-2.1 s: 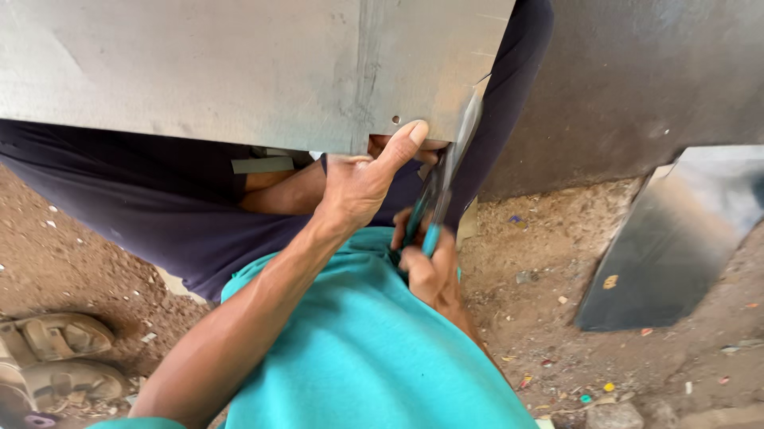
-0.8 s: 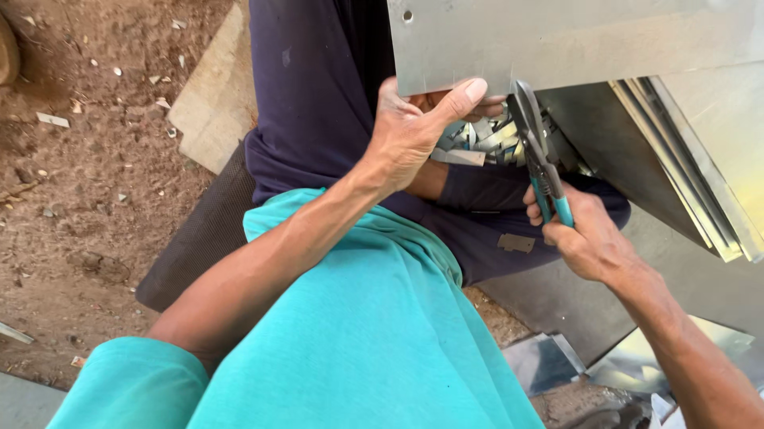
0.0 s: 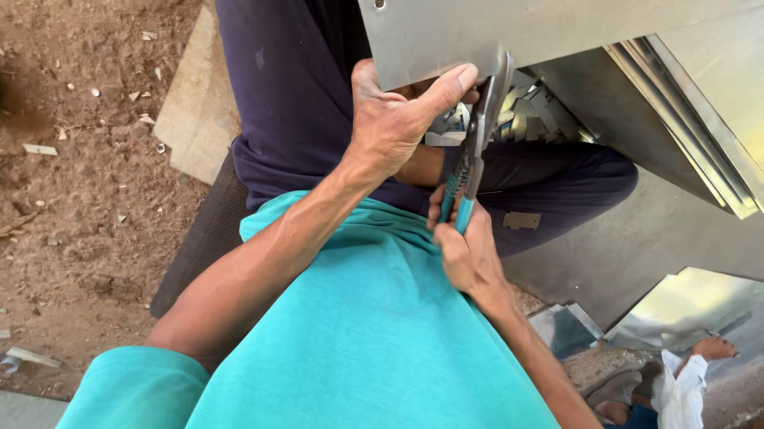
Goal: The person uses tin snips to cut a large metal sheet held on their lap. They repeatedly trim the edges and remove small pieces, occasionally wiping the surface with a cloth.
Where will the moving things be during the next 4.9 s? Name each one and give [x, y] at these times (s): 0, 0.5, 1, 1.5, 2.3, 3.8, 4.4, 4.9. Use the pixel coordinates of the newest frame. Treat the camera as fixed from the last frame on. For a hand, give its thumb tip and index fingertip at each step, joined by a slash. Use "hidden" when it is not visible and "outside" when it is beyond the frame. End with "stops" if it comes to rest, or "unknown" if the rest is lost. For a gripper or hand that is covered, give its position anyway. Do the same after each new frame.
tin snips with teal handles: [476, 145] [509, 139] [504, 142] [496, 138] [430, 146] [374, 230] stops
large notched metal sheet: [525, 30] [538, 19] [552, 17] [543, 33] outside hidden hidden hidden
large metal sheet with ring mark: [722, 83] [722, 83] [722, 83] [722, 83] [722, 83] [722, 83] outside outside
left hand: [466, 72]/[468, 68] [450, 66]/[453, 58] [457, 67]/[458, 67] [461, 73]/[461, 62] outside outside outside outside
right hand: [441, 229]/[434, 207] [521, 213]/[507, 191] [500, 233]/[483, 203] [471, 221]/[463, 208] [442, 214]/[442, 209] outside outside unknown

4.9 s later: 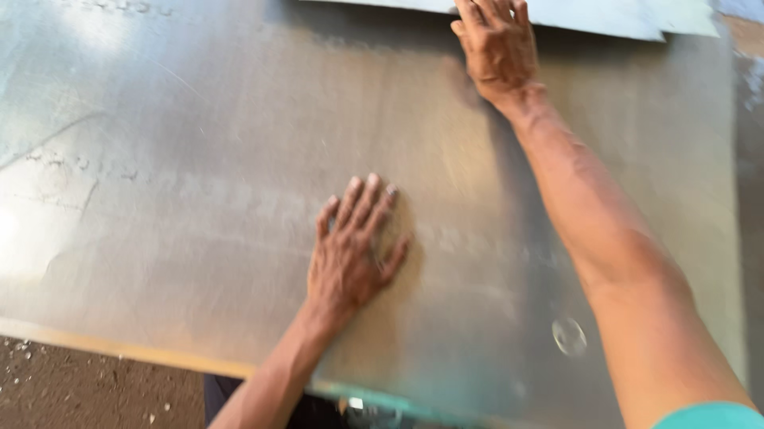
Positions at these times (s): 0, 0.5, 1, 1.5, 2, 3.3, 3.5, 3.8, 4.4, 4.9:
large metal sheet with ring mark: [334, 191] [306, 184] [477, 287] [491, 397] [501, 404] [507, 415] [496, 403] [494, 420] outside outside
left hand: [408, 237]/[392, 181] [405, 270]/[391, 215] [425, 252]/[411, 203] outside outside outside outside outside outside outside

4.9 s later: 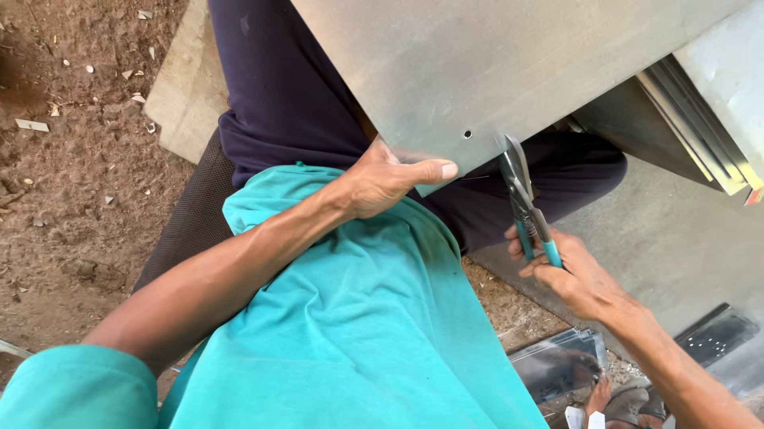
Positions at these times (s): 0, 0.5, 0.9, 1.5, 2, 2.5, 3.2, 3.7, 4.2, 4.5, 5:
tin snips with teal handles: [525, 205] [527, 197] [489, 226] [479, 212] [486, 208] [510, 204] [501, 238] [506, 238] [524, 254] [523, 207] [542, 210]
large metal sheet with ring mark: [489, 60] [489, 70] [496, 39] [487, 41] [497, 38] [493, 4] outside outside outside [618, 20] [615, 48]
left hand: [451, 169]/[449, 137] [432, 133]/[429, 104] [537, 141]/[531, 142] [550, 150]/[539, 150] [559, 157]/[549, 160] [534, 184]/[530, 169] [582, 157]/[623, 137] [562, 134]/[586, 111] [573, 149]/[567, 143] [633, 177]/[614, 168] [634, 185]/[614, 175]
right hand: [539, 271]/[511, 234] [547, 258]/[542, 251] [463, 276]/[457, 232] [454, 247]/[447, 233] [462, 234]/[457, 220] [495, 246]/[491, 235] [467, 268]/[462, 258] [471, 263]/[469, 253] [491, 265]/[493, 250] [502, 248]/[506, 211] [532, 233]/[528, 213]

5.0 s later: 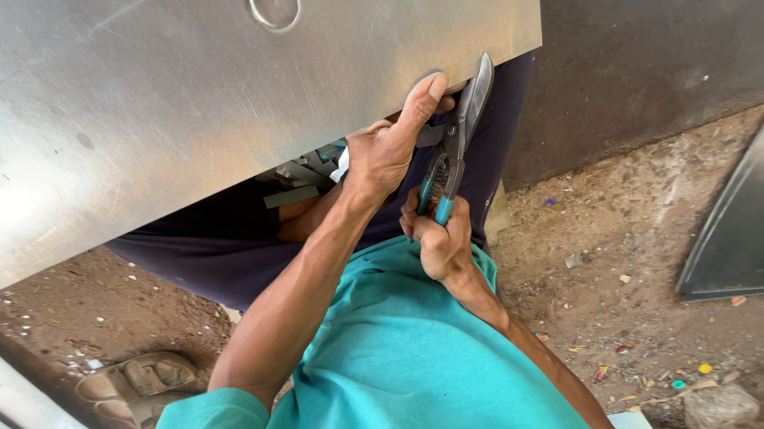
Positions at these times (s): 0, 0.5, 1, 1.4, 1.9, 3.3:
tin snips with teal handles: [456, 145] [472, 223] [398, 170] [385, 169] [391, 161] [407, 186]
large metal sheet with ring mark: [239, 89] [212, 164] [191, 165] [195, 159] [212, 148] [147, 149]
left hand: [434, 89]/[436, 79] [264, 206]/[270, 200] [268, 226]/[246, 191] [263, 226]/[245, 191] [264, 230]/[255, 197] [88, 179]/[117, 176]
right hand: [414, 217]/[399, 202] [502, 273]/[475, 246] [456, 209]/[425, 189] [433, 202]/[430, 188] [439, 185]/[443, 174] [426, 249]/[408, 230]

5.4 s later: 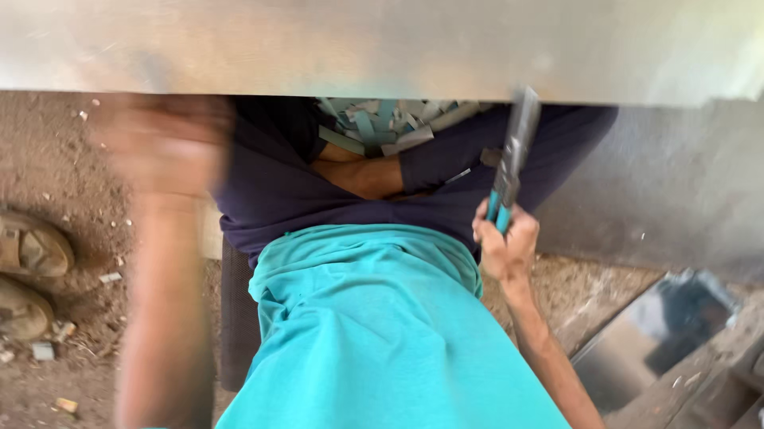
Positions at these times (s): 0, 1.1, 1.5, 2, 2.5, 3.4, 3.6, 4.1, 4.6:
tin snips with teal handles: [510, 164] [361, 143] [406, 134] [459, 126] [481, 208] [476, 233] stops
large metal sheet with ring mark: [382, 45] [321, 51] [255, 91] [265, 80] [255, 62] [276, 61] [268, 60] [262, 63] [425, 50]
small dark metal marking gauge: [491, 157] [491, 157] [491, 157] [491, 157] [491, 157] [478, 115] [499, 133] [528, 158] [606, 136]
left hand: [126, 71]/[180, 64] [251, 119]/[269, 115] [334, 97]/[346, 92] [433, 93]/[436, 81] [442, 60]/[443, 66] [458, 65]/[436, 98] [480, 127]/[430, 64] [123, 148]/[126, 146] [473, 156]/[465, 171]
right hand: [485, 223]/[483, 219] [421, 204]/[403, 194] [437, 210]/[415, 195] [425, 204]/[417, 207] [496, 250]/[507, 243] [468, 114]/[470, 95] [497, 132]/[499, 113] [507, 163]/[522, 145] [585, 149]/[597, 136]

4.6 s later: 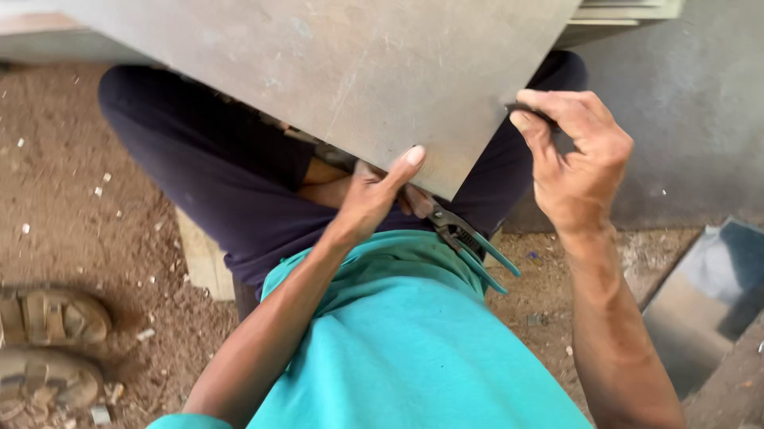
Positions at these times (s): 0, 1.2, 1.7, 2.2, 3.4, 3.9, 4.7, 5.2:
tin snips with teal handles: [454, 230] [454, 230] [454, 230] [453, 245] [520, 212] [459, 224] [391, 177] [384, 166]
large metal sheet with ring mark: [358, 66] [368, 54] [371, 62] [393, 42] [420, 62] [367, 44] [311, 52] [327, 38]
small dark metal marking gauge: [518, 108] [557, 72] [528, 128] [507, 170] stops
wide metal offcut strip: hidden hidden hidden hidden hidden hidden [282, 140] [318, 141]
left hand: [417, 153]/[421, 169] [440, 144]/[440, 143] [444, 148]/[435, 133] [490, 140]/[488, 145] [540, 137]/[537, 137] [258, 88]/[267, 113] [292, 163]/[303, 166] [326, 162]/[326, 169]
right hand: [519, 123]/[526, 108] [574, 111]/[568, 92] [477, 224]/[469, 211] [481, 300]/[493, 279] [505, 267]/[491, 261] [481, 278]/[463, 257] [425, 226]/[420, 225] [417, 210]/[412, 204]

